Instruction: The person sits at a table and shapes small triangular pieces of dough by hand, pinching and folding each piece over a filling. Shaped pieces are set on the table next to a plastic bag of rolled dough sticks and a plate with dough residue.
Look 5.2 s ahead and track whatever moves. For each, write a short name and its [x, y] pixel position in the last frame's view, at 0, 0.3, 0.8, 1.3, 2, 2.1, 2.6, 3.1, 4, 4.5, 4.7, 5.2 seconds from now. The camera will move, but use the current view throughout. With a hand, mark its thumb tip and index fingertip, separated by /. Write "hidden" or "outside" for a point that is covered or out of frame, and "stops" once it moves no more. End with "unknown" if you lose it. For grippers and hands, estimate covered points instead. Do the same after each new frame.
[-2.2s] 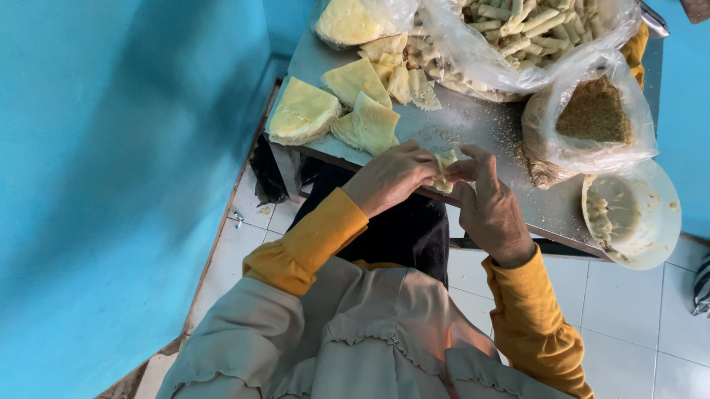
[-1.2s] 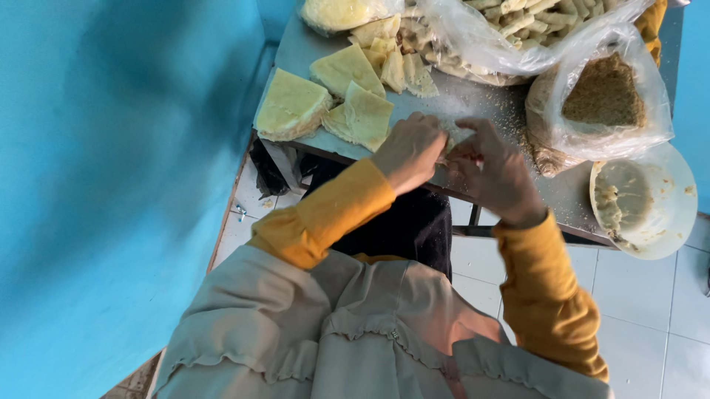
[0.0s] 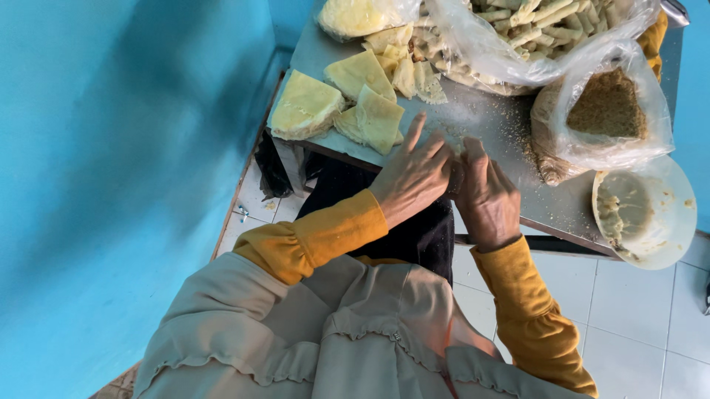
thin triangular dough wrapper: hidden hidden hidden hidden hidden hidden [508, 132] [444, 162] [444, 162] [442, 162] [436, 161] [445, 162]
layered yellow triangular dough wrappers: [378, 117] [378, 117] [378, 117] [377, 109] [412, 134] [415, 139] [380, 112] [371, 109] stops
left hand: [442, 171]/[437, 162] [472, 160]/[461, 107] [361, 143]/[371, 117] [355, 135]/[357, 112] [404, 144]/[411, 139] [409, 150]/[412, 143] [371, 110]/[360, 88] [419, 189]/[424, 175] [420, 187]/[424, 174] [418, 187]/[422, 174] [421, 180]/[417, 160] [428, 170]/[428, 162]
right hand: [457, 158]/[469, 139] [496, 165]/[477, 119] [499, 106]/[505, 73] [387, 125]/[394, 88] [421, 150]/[448, 115] [432, 143]/[458, 113] [522, 132]/[552, 115] [569, 229]/[584, 205] [538, 194]/[529, 180] [468, 156]/[450, 129] [454, 182]/[441, 159] [622, 113]/[627, 99]

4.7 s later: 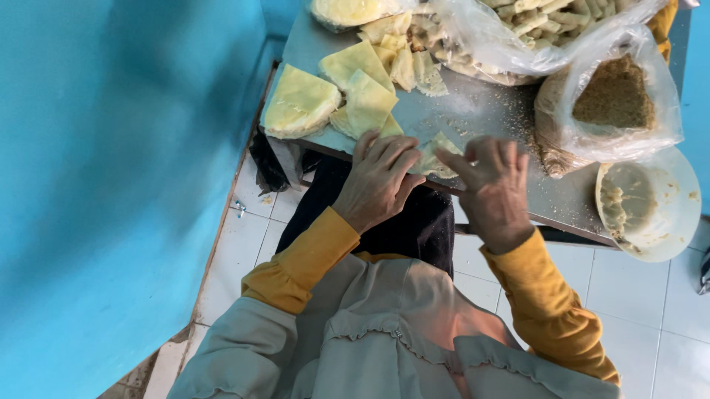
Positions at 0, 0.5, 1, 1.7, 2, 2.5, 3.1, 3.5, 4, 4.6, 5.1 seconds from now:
left hand: [422, 176]/[418, 157] [429, 166]/[429, 159] [418, 171]/[416, 153] [416, 166]/[412, 162] [417, 165]/[414, 161] [421, 184]/[439, 160] [431, 175]/[438, 163] [428, 164]/[440, 144] [430, 166]/[432, 156] [427, 157]/[432, 144] [429, 167]/[426, 153]
right hand: [456, 178]/[442, 154] [630, 102]/[635, 87] [577, 94]/[608, 66] [450, 150]/[461, 131] [466, 168]/[460, 155] [458, 162]/[472, 136] [455, 176]/[453, 139] [449, 167]/[453, 137] [456, 158]/[457, 130] [451, 154]/[456, 130] [443, 163]/[456, 131]

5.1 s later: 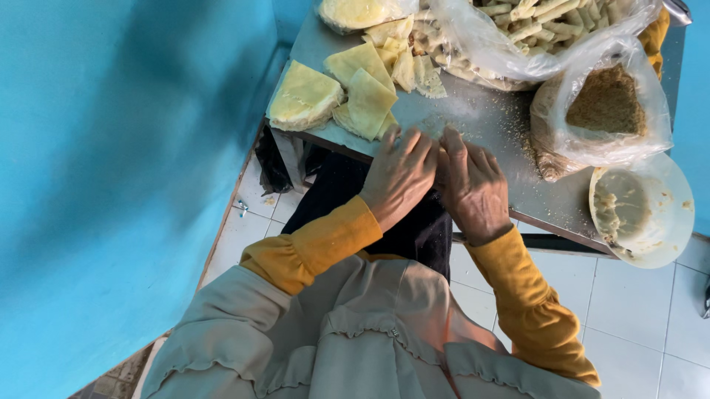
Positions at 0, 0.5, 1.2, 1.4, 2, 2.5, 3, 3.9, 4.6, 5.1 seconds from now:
layered yellow triangular dough wrappers: [369, 102] [369, 102] [379, 95] [400, 116] [424, 152] [430, 159] [429, 172] [427, 190] stops
left hand: [426, 166]/[424, 151] [378, 146]/[375, 111] [351, 131]/[352, 109] [391, 125]/[391, 115] [417, 151]/[417, 146] [426, 165]/[415, 152] [419, 164]/[422, 161] [429, 175]/[428, 162] [410, 169]/[409, 155] [423, 178]/[421, 172]
right hand: [440, 162]/[452, 130] [443, 138]/[452, 85] [398, 102]/[413, 53] [407, 131]/[432, 82] [436, 162]/[457, 122] [441, 165]/[460, 130] [443, 169]/[465, 135] [442, 178]/[465, 146] [448, 181]/[466, 153] [445, 188]/[458, 161]

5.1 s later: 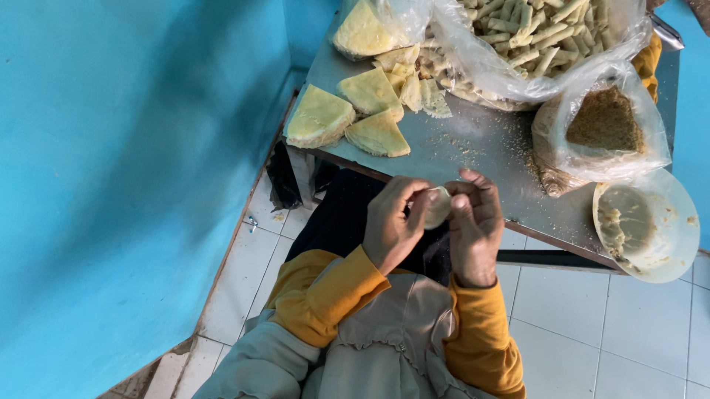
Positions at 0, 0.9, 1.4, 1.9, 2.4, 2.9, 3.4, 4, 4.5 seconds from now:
layered yellow triangular dough wrappers: [437, 206] [481, 204] [444, 206] [456, 218] [449, 206] [456, 208] [435, 216] [433, 204] [435, 215]
left hand: [431, 192]/[428, 186] [416, 119]/[424, 85] [429, 190]/[453, 187] [443, 219]/[455, 203] [430, 217]/[446, 193] [446, 228]/[454, 194] [419, 207]/[432, 223] [438, 229]/[435, 217] [437, 230]/[439, 224]
right hand: [451, 202]/[464, 176] [506, 189]/[517, 174] [464, 205]/[496, 173] [477, 206]/[499, 179] [444, 226]/[481, 198] [460, 225]/[482, 199] [472, 222]/[487, 193] [449, 236]/[482, 203] [458, 234]/[486, 207]

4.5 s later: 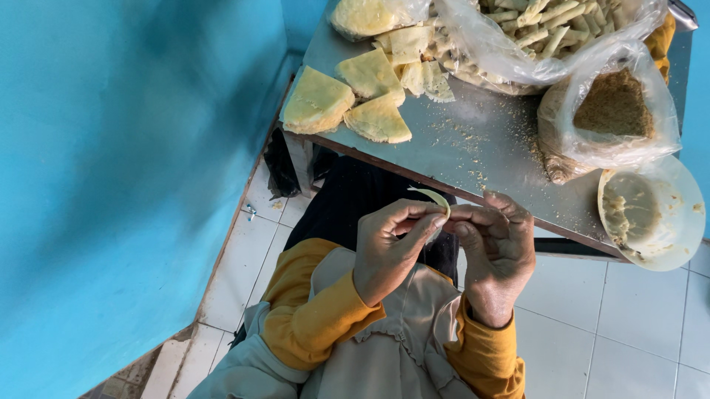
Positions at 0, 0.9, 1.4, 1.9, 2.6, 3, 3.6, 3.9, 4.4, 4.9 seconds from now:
layered yellow triangular dough wrappers: [437, 203] [436, 204] [438, 207] [437, 207] [436, 213] [426, 221] [442, 244] [440, 238] [437, 234] [441, 224]
left hand: [439, 219]/[441, 212] [443, 217]/[442, 213] [447, 221]/[444, 216] [447, 224]/[443, 217] [436, 218]/[438, 212] [427, 200]/[423, 201] [449, 235]/[444, 206] [439, 219]/[442, 214] [436, 221]/[439, 218] [434, 217]/[426, 205]
right hand: [461, 223]/[490, 195] [457, 223]/[487, 196] [461, 224]/[491, 203] [457, 225]/[491, 207] [457, 223]/[484, 204] [465, 223]/[491, 202] [470, 226]/[486, 199] [477, 226]/[485, 202] [465, 233]/[479, 203] [460, 228]/[482, 198]

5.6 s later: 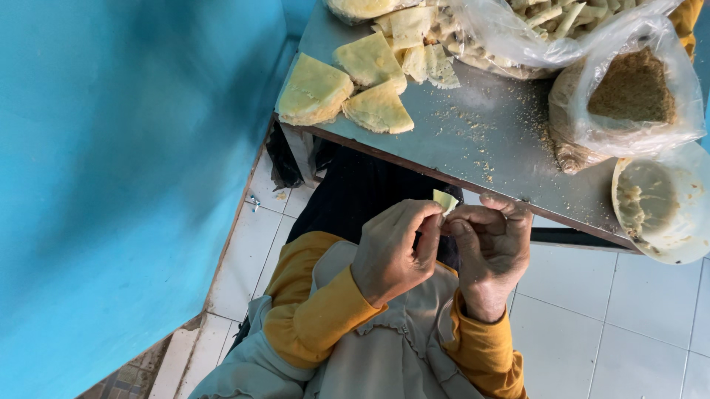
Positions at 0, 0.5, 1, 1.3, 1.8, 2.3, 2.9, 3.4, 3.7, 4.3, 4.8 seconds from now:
layered yellow triangular dough wrappers: [445, 205] [440, 207] [446, 218] [442, 214] [445, 213] [443, 218] [448, 220] [446, 225] [447, 227] [447, 248] [443, 214]
left hand: [439, 216]/[436, 209] [440, 223]/[441, 216] [440, 225]/[438, 214] [436, 229]/[437, 220] [439, 227]/[435, 226] [440, 232]/[440, 225] [438, 233]/[437, 226] [442, 237]/[442, 227] [441, 236]/[439, 227] [448, 233]/[443, 223] [446, 228]/[443, 222]
right hand: [457, 222]/[489, 198] [455, 225]/[494, 201] [456, 224]/[488, 200] [457, 228]/[489, 207] [455, 234]/[499, 213] [459, 236]/[496, 211] [458, 238]/[494, 209] [465, 240]/[494, 212] [461, 241]/[486, 213] [468, 239]/[485, 206] [456, 239]/[479, 220]

